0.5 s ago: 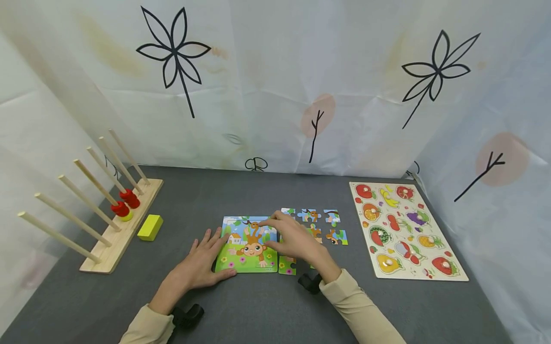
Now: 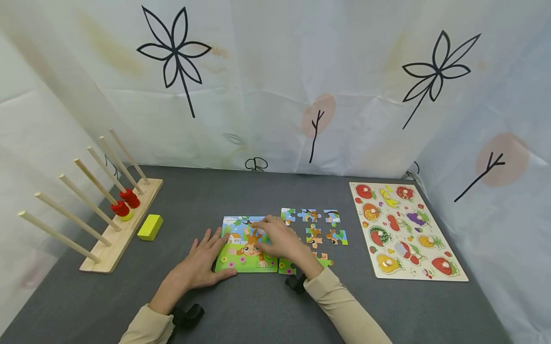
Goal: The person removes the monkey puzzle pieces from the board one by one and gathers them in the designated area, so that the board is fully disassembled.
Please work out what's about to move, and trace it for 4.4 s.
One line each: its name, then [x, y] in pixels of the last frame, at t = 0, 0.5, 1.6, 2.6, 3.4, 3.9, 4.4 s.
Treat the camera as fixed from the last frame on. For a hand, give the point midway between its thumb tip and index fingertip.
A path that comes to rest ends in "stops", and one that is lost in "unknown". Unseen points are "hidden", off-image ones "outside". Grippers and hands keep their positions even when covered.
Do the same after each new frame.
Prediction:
green corner jigsaw piece with flower: [269, 263] [269, 263] [267, 259] [270, 254] [299, 246] [335, 251] [347, 259]
right hand: [250, 238] [246, 237] [255, 265] [260, 263] [290, 254] [326, 257] [338, 264]

